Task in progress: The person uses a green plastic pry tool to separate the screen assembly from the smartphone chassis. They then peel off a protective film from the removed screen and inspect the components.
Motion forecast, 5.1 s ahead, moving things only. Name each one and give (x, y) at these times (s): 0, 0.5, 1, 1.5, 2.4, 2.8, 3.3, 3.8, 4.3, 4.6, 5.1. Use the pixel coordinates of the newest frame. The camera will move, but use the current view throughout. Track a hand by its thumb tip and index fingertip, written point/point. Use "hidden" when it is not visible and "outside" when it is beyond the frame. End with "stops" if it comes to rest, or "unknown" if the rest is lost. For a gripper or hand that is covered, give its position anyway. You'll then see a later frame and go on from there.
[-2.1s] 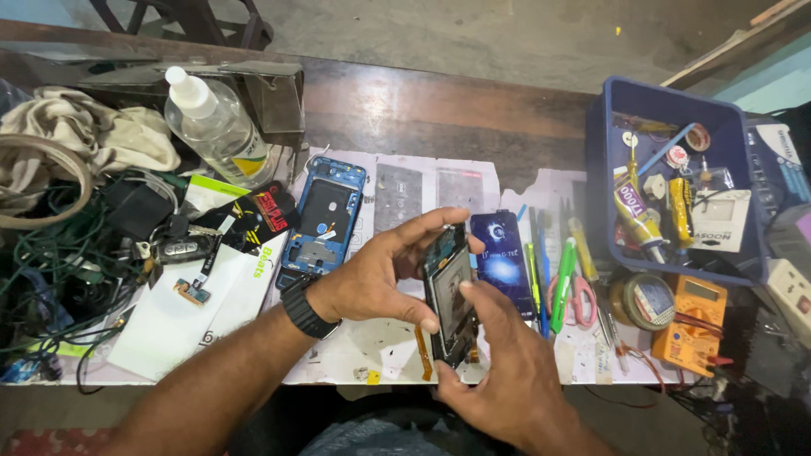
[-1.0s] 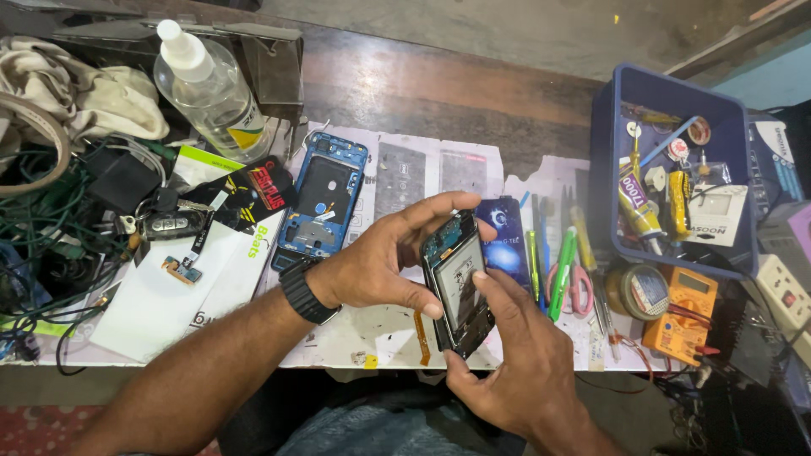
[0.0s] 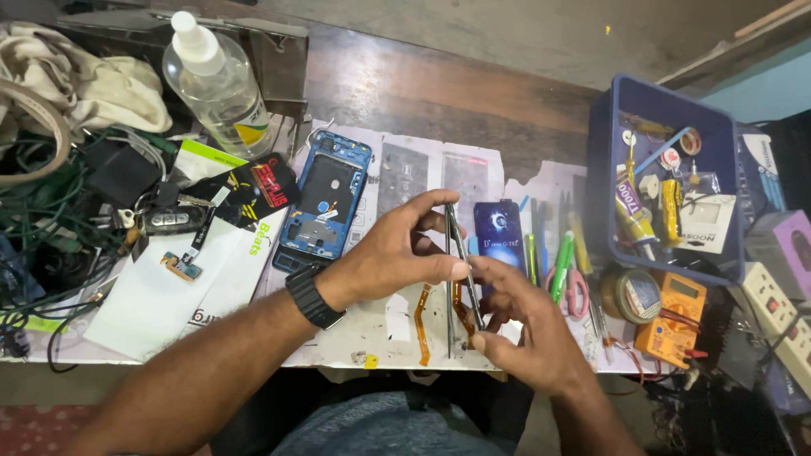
phone display panel with white back and orange flex: (449, 286) (444, 286) (445, 288) (443, 290) (442, 304) (440, 306) (440, 309) (441, 312) (439, 314) stops
black phone chassis with grey metal plate: (466, 270) (465, 268) (471, 272) (470, 273) (466, 294) stops
left hand: (458, 274)/(455, 199) (454, 264)/(447, 201) (454, 261)/(445, 207) (456, 277)/(469, 200) (446, 317)/(488, 216) (448, 316)/(490, 218) (449, 319)/(493, 219) (452, 314)/(491, 221) (456, 311)/(490, 220) (453, 297)/(490, 220) (449, 286)/(479, 213)
right hand: (477, 341)/(471, 260) (483, 334)/(467, 262) (494, 330)/(474, 261) (481, 351)/(482, 262) (443, 363)/(473, 269) (445, 361)/(472, 266) (449, 362)/(472, 263) (452, 363)/(472, 261) (459, 367)/(474, 260) (461, 368)/(476, 260) (456, 361)/(472, 257)

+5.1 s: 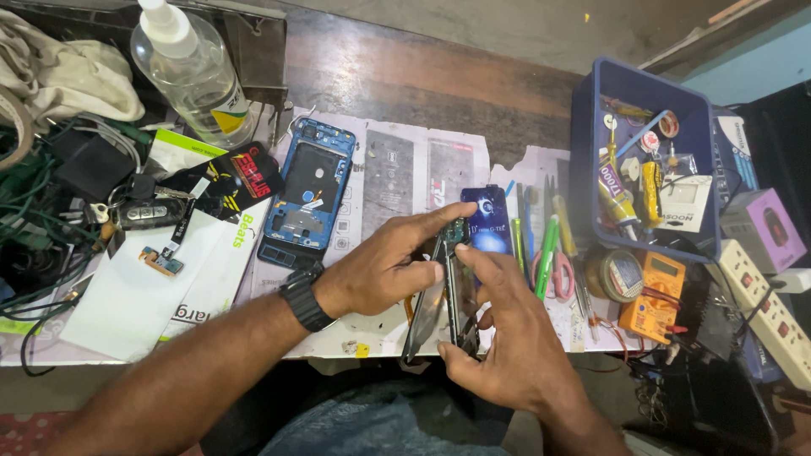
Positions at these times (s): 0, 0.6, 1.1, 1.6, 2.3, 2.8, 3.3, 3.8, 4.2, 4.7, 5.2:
phone display panel with white back and orange flex: (424, 304) (420, 303) (416, 303) (408, 307) (405, 306) (414, 298) (413, 277) stops
black phone chassis with grey metal plate: (459, 288) (454, 285) (455, 285) (449, 280) (452, 278) (448, 279) (443, 254) (446, 235) stops
left hand: (440, 275)/(469, 200) (429, 272)/(461, 205) (429, 264)/(461, 204) (428, 258)/(449, 211) (423, 254)/(442, 216) (427, 252)/(447, 213) (406, 202)/(438, 203) (400, 206)/(439, 225) (401, 210)/(440, 228) stops
right hand: (447, 351)/(462, 244) (442, 346)/(455, 242) (444, 347)/(459, 244) (448, 346)/(457, 242) (456, 349)/(459, 247) (447, 344)/(456, 244) (451, 370)/(459, 258) (461, 260)/(466, 231) (454, 259)/(456, 232) stops

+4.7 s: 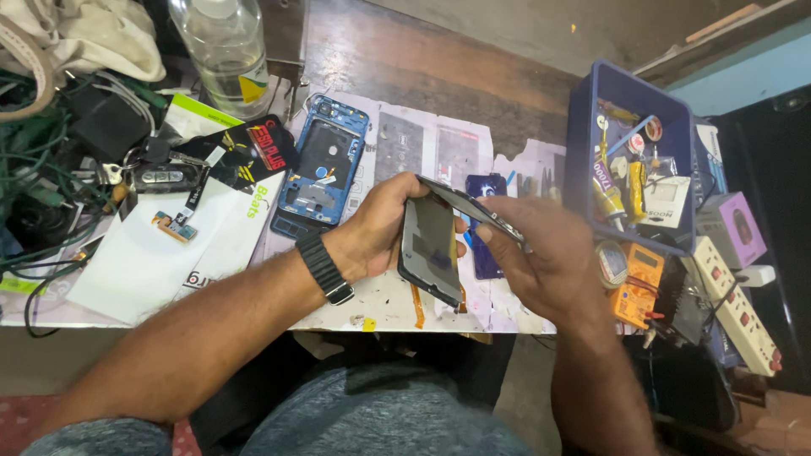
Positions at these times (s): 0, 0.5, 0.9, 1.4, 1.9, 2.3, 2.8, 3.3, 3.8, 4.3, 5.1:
phone display panel with white back and orange flex: (430, 244) (428, 247) (429, 249) (427, 252) (425, 258) (426, 263) (426, 270) (426, 276) (429, 274) (423, 250) (383, 170)
black phone chassis with grey metal plate: (471, 208) (472, 206) (476, 206) (480, 205) (487, 206) (504, 204) (533, 197) (548, 176) (552, 170) (586, 173) (431, 230)
left hand: (419, 189)/(457, 210) (419, 191)/(460, 206) (422, 191)/(462, 208) (421, 193)/(463, 207) (423, 195)/(462, 211) (431, 199)/(468, 211) (442, 215)/(472, 225) (446, 224)/(476, 232) (447, 223)/(480, 240) (435, 193)/(481, 187) (354, 114)/(407, 84)
right hand: (479, 232)/(486, 204) (481, 228)/(488, 203) (486, 226)/(491, 203) (488, 226)/(496, 202) (502, 226)/(507, 205) (533, 227)/(546, 205) (575, 218)/(594, 171) (597, 188)/(583, 169) (598, 177)/(584, 157) (634, 181)/(619, 152) (445, 199)/(444, 200)

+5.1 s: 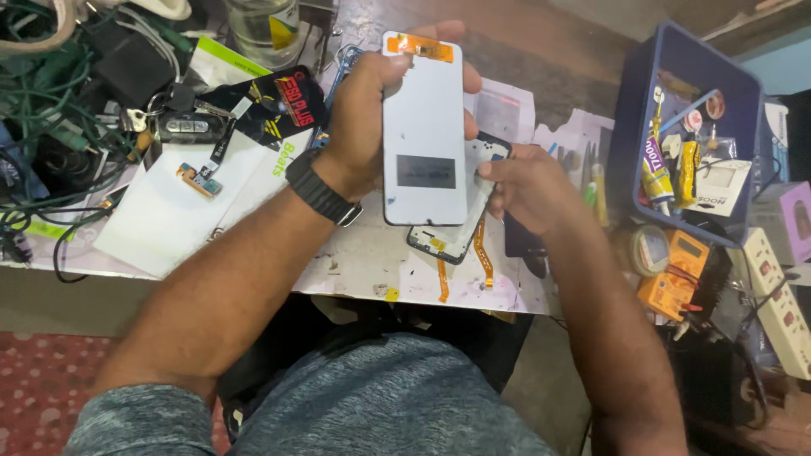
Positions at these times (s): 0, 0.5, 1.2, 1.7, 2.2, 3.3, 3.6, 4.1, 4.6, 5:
phone display panel with white back and orange flex: (423, 129) (438, 159) (450, 156) (491, 145) (500, 153) (496, 175) (495, 176) (492, 131) (472, 123) (482, 144)
black phone chassis with grey metal plate: (464, 200) (463, 203) (441, 202) stops
left hand: (398, 62)/(459, 31) (430, 98)/(490, 64) (458, 91)/(448, 66) (487, 154)/(469, 60) (498, 168)/(475, 31) (484, 157)/(484, 160) (483, 159)/(480, 165) (477, 137)/(470, 118) (462, 138)/(472, 125) (469, 148)/(484, 122)
right hand: (484, 167)/(483, 168) (479, 176)/(482, 167) (445, 236)/(469, 172) (510, 226)/(514, 169) (532, 217)/(524, 172) (527, 168)/(515, 153) (526, 171)/(516, 152) (508, 174)/(515, 156) (471, 183)/(498, 150) (524, 178)/(525, 168)

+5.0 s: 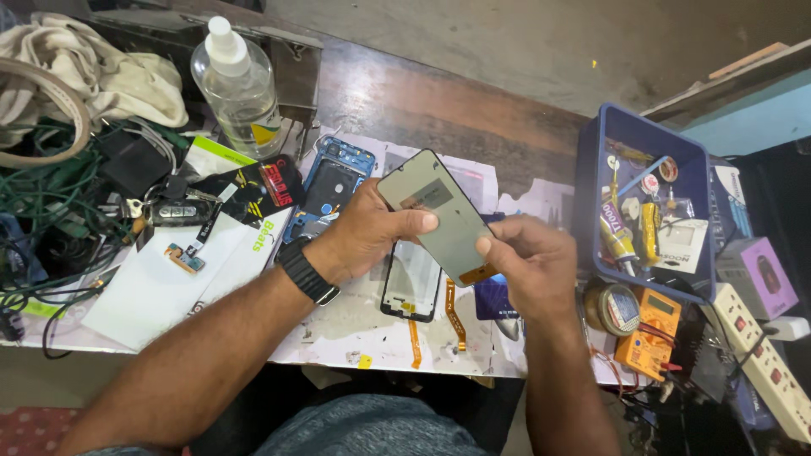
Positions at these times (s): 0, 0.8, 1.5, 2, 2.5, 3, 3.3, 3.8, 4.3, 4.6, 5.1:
phone display panel with white back and orange flex: (442, 218) (446, 227) (448, 231) (450, 232) (451, 230) (449, 226) (442, 203) (448, 205) stops
left hand: (429, 222)/(442, 199) (437, 225)/(444, 209) (421, 245)/(446, 204) (422, 227)/(443, 197) (424, 228)/(446, 196) (427, 224)/(448, 193) (421, 205)/(434, 175) (426, 208)/(441, 174) (433, 203)/(423, 204) (430, 204)/(427, 198) (426, 200)/(424, 194)
right hand: (483, 244)/(482, 236) (485, 251)/(485, 254) (496, 239)/(483, 239) (486, 256)/(484, 253) (483, 249)/(484, 249) (480, 224)/(473, 225) (473, 232)/(469, 223) (480, 232)/(474, 225) (480, 232)/(478, 222) (484, 232)/(483, 224) (478, 246)/(477, 224)

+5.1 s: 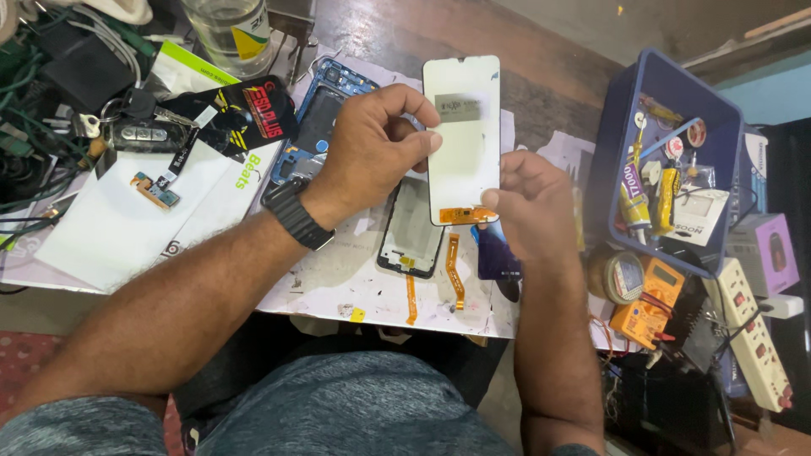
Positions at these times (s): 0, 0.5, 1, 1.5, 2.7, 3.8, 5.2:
phone display panel with white back and orange flex: (463, 141) (463, 137) (461, 149) (462, 150) (494, 158) (472, 180) (472, 178)
left hand: (436, 137)/(434, 129) (436, 137)/(435, 128) (433, 142)/(431, 133) (436, 142)/(433, 132) (452, 129)/(451, 123) (451, 144)/(454, 124) (450, 157)/(465, 137)
right hand: (488, 196)/(489, 171) (492, 191)/(484, 175) (502, 189)/(486, 182) (498, 187)/(485, 179) (518, 196)/(508, 188) (487, 218)/(481, 203) (493, 205)/(485, 196)

